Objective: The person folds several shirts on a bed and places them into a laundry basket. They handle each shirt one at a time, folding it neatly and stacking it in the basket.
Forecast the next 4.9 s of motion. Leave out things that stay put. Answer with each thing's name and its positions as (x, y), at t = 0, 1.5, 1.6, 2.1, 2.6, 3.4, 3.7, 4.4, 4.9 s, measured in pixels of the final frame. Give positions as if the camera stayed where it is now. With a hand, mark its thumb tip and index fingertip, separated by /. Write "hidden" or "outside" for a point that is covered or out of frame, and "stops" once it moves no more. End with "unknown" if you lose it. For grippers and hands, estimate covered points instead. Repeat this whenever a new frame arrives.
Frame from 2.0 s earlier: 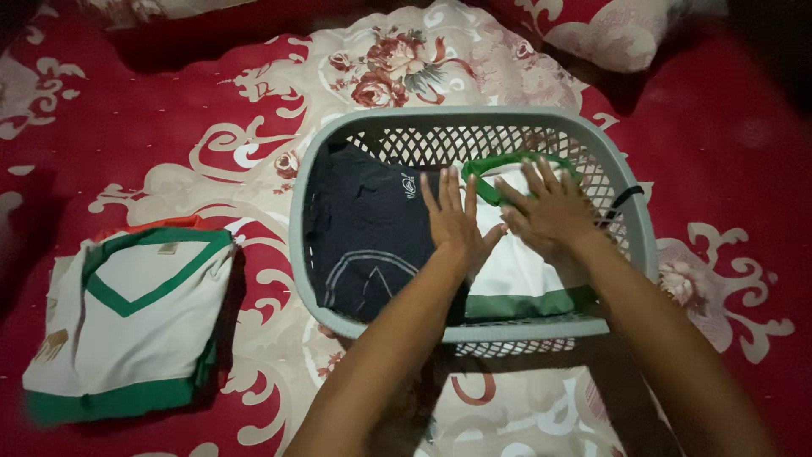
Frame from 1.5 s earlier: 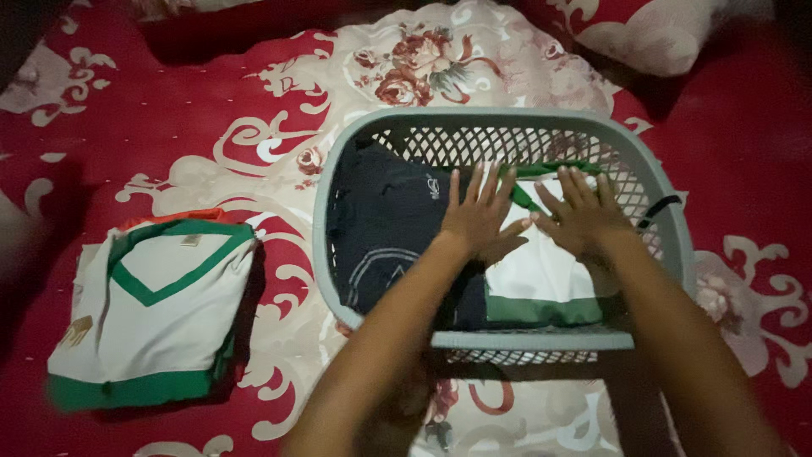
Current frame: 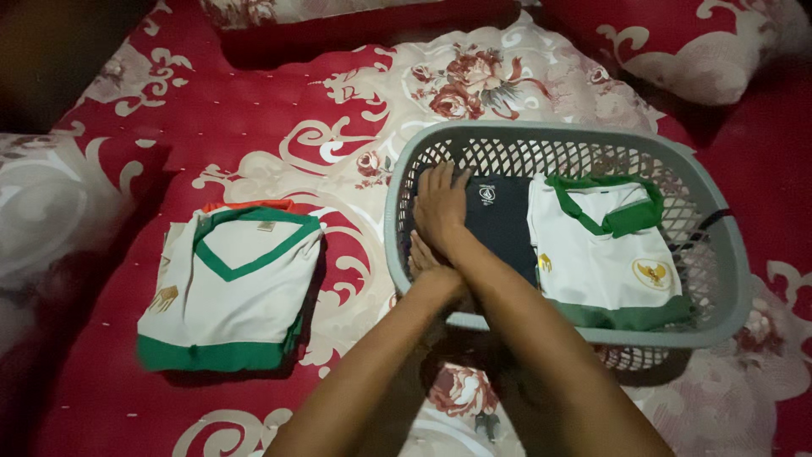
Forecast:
white V-neck jersey with green trim: (231, 289) (231, 289) (231, 289) (218, 271) (255, 267) (321, 255) (310, 241) (317, 222) (315, 263)
left hand: (478, 282)/(432, 231) (241, 376)/(261, 302) (238, 359)/(258, 303) (206, 312)/(214, 280) (249, 345)/(257, 291) (197, 277)/(204, 249) (253, 355)/(235, 289) (260, 358)/(251, 304) (265, 352)/(256, 317)
right hand: (418, 197)/(432, 168) (289, 325)/(285, 321) (293, 324)/(289, 318) (286, 315)/(273, 312) (281, 264)/(258, 256) (354, 230)/(329, 219) (358, 226)/(333, 215) (375, 214)/(351, 201) (362, 232)/(337, 219)

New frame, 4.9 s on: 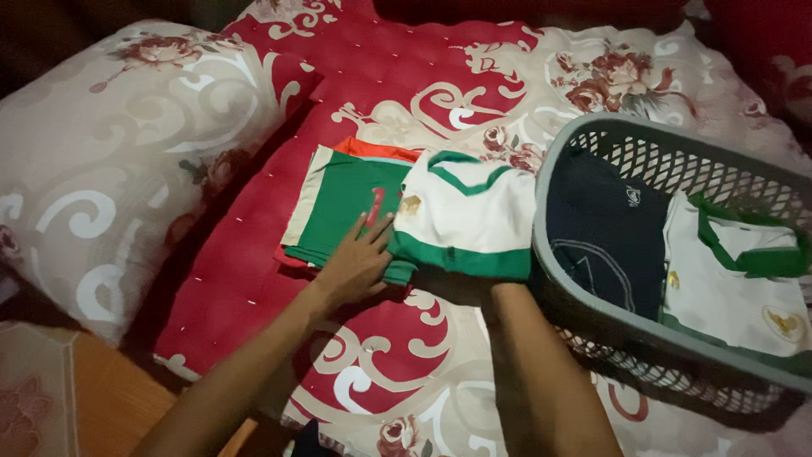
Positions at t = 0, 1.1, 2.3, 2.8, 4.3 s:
green shorts with red number 17: (351, 209) (348, 204) (370, 181) (464, 144) (746, 272)
left hand: (388, 284)/(386, 252) (384, 233)/(380, 200) (264, 82)/(259, 81) (375, 121)/(415, 118) (691, 285)/(658, 209)
right hand: (505, 199)/(481, 182) (459, 302)/(418, 307) (406, 174)/(381, 165) (510, 161)/(480, 151) (777, 275)/outside

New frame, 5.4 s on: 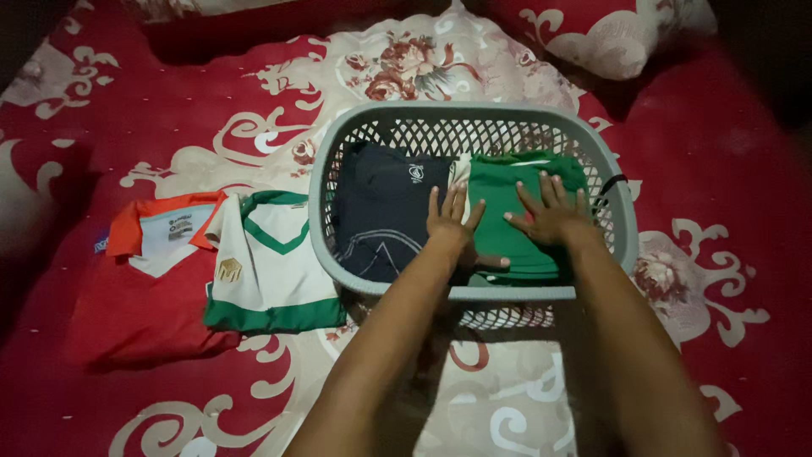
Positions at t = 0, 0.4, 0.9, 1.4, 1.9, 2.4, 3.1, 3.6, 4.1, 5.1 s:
white V-neck jersey with green trim: (269, 264) (269, 264) (269, 264) (269, 264) (254, 254) (284, 239) (252, 236) (289, 213) (414, 212) (518, 218)
left hand: (506, 270)/(481, 202) (436, 222)/(442, 206) (303, 350)/(304, 310) (304, 333)/(305, 287) (254, 282)/(263, 259) (281, 380)/(278, 363) (152, 255)/(195, 244) (119, 195)/(187, 164) (283, 161)/(337, 154) (474, 208)/(445, 151)
right hand: (506, 220)/(520, 185) (537, 162)/(539, 143) (319, 358)/(303, 345) (296, 347)/(289, 347) (307, 267)/(290, 259) (283, 234)/(263, 231) (272, 217)/(247, 216) (328, 197)/(297, 196) (524, 154)/(467, 146) (570, 198)/(586, 154)

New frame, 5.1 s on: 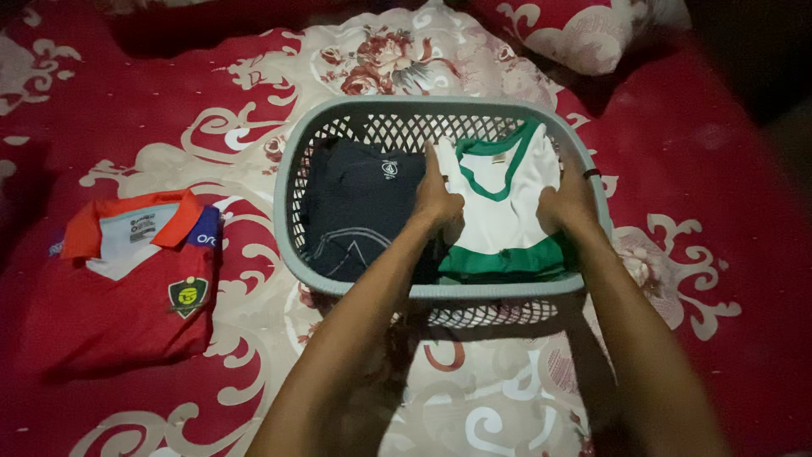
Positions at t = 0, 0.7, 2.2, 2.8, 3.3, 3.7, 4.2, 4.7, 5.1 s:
red jersey with orange collar: (133, 286) (133, 286) (133, 286) (140, 278) (138, 271) (169, 268) (158, 264) (146, 254) (145, 259)
left hand: (455, 200)/(424, 142) (504, 252)/(470, 180) (156, 381)/(164, 307) (124, 319)/(121, 283) (97, 294)/(103, 272) (66, 273)/(56, 256) (105, 342)/(89, 278) (52, 315)/(40, 253) (80, 300)/(76, 244)
right hand: (551, 187)/(566, 142) (496, 188)/(507, 151) (206, 339)/(206, 329) (212, 335)/(208, 335) (185, 311)/(199, 299) (215, 266)/(227, 262) (209, 257)/(211, 260) (204, 266)/(212, 257) (176, 290)/(176, 272)

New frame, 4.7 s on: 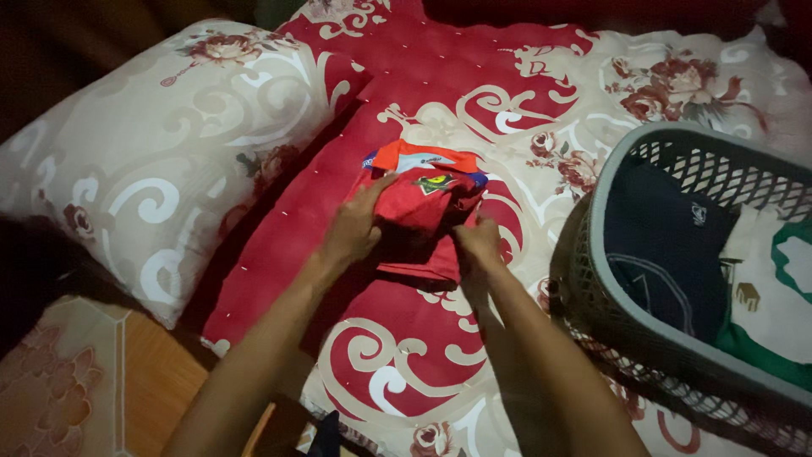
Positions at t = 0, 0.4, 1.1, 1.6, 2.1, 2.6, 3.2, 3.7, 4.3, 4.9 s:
red jersey with orange collar: (419, 197) (423, 201) (523, 226) (540, 228) stops
red shorts with white number 17: (416, 258) (416, 258) (416, 258) (416, 258) (409, 210) (409, 202) (457, 167) (593, 182) outside outside
left hand: (372, 223)/(392, 173) (401, 221)/(423, 177) (504, 291)/(534, 236) (414, 189)/(418, 172) (387, 170)/(359, 169) (395, 159)/(383, 144) (423, 139)/(452, 116) (498, 107)/(542, 48) outside outside
right hand: (453, 224)/(458, 219) (427, 236)/(429, 219) (539, 241)/(518, 224) (499, 297)/(460, 294) (444, 253)/(412, 245) (458, 233)/(427, 219) (500, 199)/(527, 130) (629, 222)/(597, 175) outside outside

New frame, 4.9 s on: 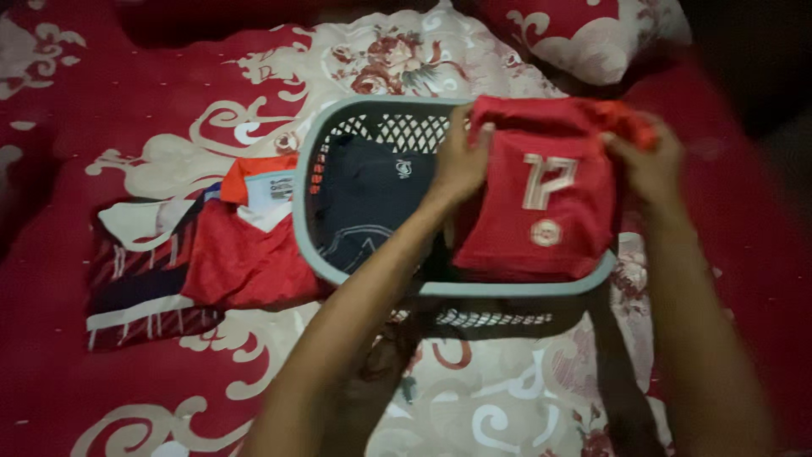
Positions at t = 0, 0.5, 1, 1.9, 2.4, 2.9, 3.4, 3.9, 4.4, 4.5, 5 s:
red jersey with orange collar: (251, 241) (251, 241) (251, 241) (251, 241) (251, 241) (251, 241) (251, 241) (251, 241) (258, 238) (256, 236) (239, 267)
red shorts with white number 17: (543, 188) (517, 198) (510, 216) stops
left hand: (487, 129)/(475, 110) (464, 184)/(468, 134) (512, 245)/(491, 178) (508, 278)/(491, 192) (508, 279)/(489, 194) (501, 275)/(483, 203) (390, 168)/(398, 156) (201, 226)/(199, 215) (259, 328)/(279, 329) (280, 298)/(295, 302) (228, 243)/(252, 232)
right hand: (605, 139)/(622, 117) (558, 170)/(565, 120) (507, 211)/(522, 175) (504, 187)/(518, 149) (503, 186)/(519, 154) (500, 192)/(515, 161) (442, 140)/(437, 114) (223, 295)/(202, 251) (265, 280)/(253, 242) (274, 273)/(257, 234) (219, 332)/(205, 288)

